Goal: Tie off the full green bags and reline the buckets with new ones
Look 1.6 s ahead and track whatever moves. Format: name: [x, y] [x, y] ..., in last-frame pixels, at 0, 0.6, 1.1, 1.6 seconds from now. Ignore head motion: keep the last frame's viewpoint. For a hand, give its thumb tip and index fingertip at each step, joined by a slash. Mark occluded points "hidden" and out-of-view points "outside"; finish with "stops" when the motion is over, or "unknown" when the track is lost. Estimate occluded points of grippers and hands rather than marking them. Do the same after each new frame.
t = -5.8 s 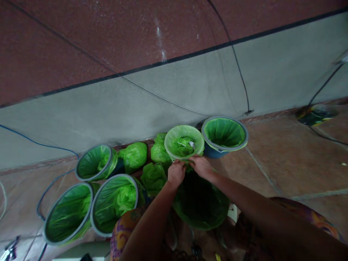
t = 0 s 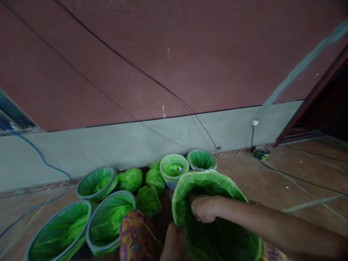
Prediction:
dark brown bucket: [217, 225] [214, 227] [225, 234] [230, 238]
empty green liner bag: [216, 214] [212, 215] [224, 223] [229, 225]

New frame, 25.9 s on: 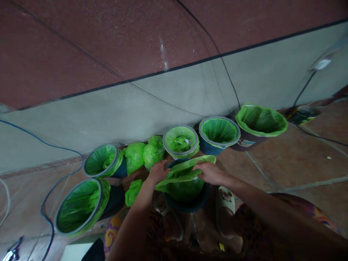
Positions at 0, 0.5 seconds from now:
left hand: [169, 170]/[167, 162] [168, 169]/[169, 170]

